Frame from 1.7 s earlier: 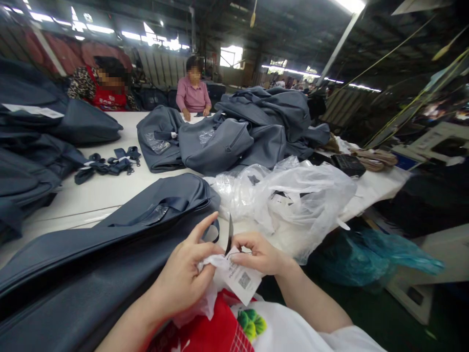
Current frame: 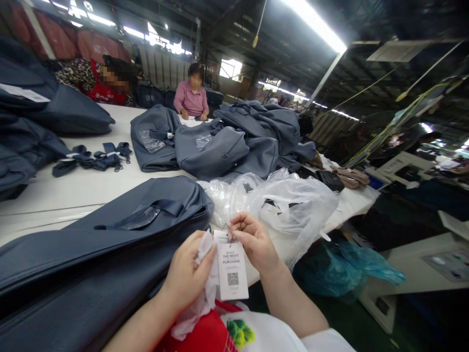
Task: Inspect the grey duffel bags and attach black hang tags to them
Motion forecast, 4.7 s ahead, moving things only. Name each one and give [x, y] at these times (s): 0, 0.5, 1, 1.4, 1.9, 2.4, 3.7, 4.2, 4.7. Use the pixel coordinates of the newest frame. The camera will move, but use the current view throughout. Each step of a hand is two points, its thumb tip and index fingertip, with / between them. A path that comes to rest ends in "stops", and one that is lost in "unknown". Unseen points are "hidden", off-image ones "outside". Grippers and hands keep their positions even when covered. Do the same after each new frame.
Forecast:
grey duffel bag: [106, 259] [106, 259] [106, 259] [106, 259] [106, 259] [106, 259] [106, 259] [106, 259] [84, 289]
black and white hang tag set: [232, 270] [220, 259] [217, 239] [217, 236] [222, 252] [216, 273] [208, 298] hidden outside
white cloth: [202, 288] [203, 275] [212, 255] [225, 261] [203, 281] [201, 287] [203, 321] hidden hidden
left hand: [215, 248]/[219, 247] [211, 247]/[215, 245] [203, 251]/[211, 236] [212, 262]/[217, 241] [206, 253]/[217, 249] [206, 246]/[208, 231] [216, 279]/[218, 271] unknown
right hand: [235, 233]/[233, 223] [229, 240]/[227, 230] [228, 251]/[238, 255] [222, 238]/[237, 255] [228, 242]/[234, 239] [213, 256]/[221, 257] [234, 228]/[232, 235] [132, 303]/[111, 301] [108, 304]/[88, 273]

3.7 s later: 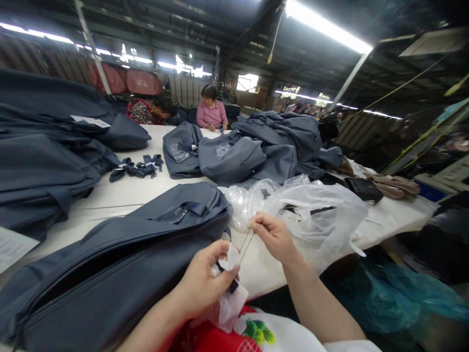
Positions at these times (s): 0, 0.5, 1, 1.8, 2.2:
grey duffel bag: [128, 262] [128, 262] [124, 269] [150, 238] [152, 235]
black and white hang tag set: [232, 282] outside [82, 346] [148, 293] [158, 284]
white cloth: [227, 298] hidden outside [132, 307] [138, 296]
left hand: [238, 266]/[240, 261] outside unknown
right hand: [253, 225]/[252, 231] [178, 266]/[164, 265] [159, 270]/[146, 246] [190, 262]/[187, 272] [189, 278]/[189, 258]

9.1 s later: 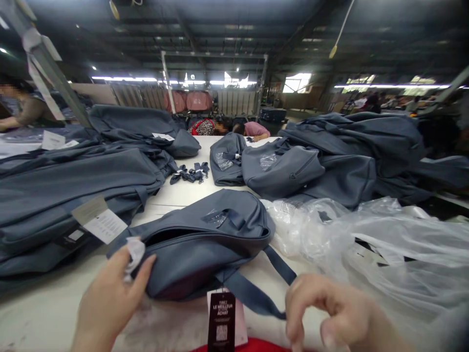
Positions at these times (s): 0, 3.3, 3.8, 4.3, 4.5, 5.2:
grey duffel bag: [198, 242] [196, 270] [173, 237] [192, 282] [188, 283] [195, 258]
white cloth: [133, 256] [157, 332] [151, 340] [143, 350] outside [136, 310]
bundled grey shoulder strap: hidden [104, 277] [140, 271] [162, 267] [168, 267] [168, 276]
left hand: [145, 263]/[137, 243] [150, 309]/[164, 301] [94, 267]/[114, 265] [152, 340]/[166, 325] [142, 329]/[158, 313] [141, 296]/[149, 295]
right hand: [326, 348]/[288, 342] [108, 257]/[98, 286] unknown

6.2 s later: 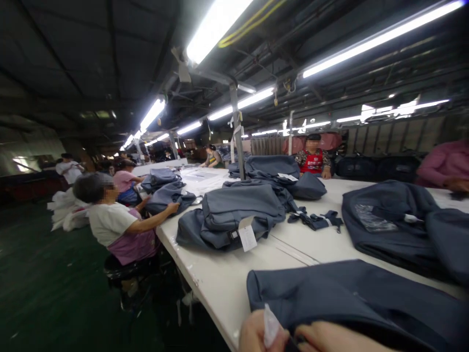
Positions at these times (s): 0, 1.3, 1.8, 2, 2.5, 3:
grey duffel bag: [352, 303] [358, 310] [364, 328] [367, 337] outside outside
white cloth: [270, 326] [263, 344] [273, 326] [278, 318] [287, 300] [296, 276]
bundled grey shoulder strap: [292, 344] [285, 337] outside outside outside [310, 342]
left hand: [273, 316]/[275, 326] [277, 339]/[274, 341] unknown
right hand: [298, 340]/outside [293, 337]/[289, 346] unknown

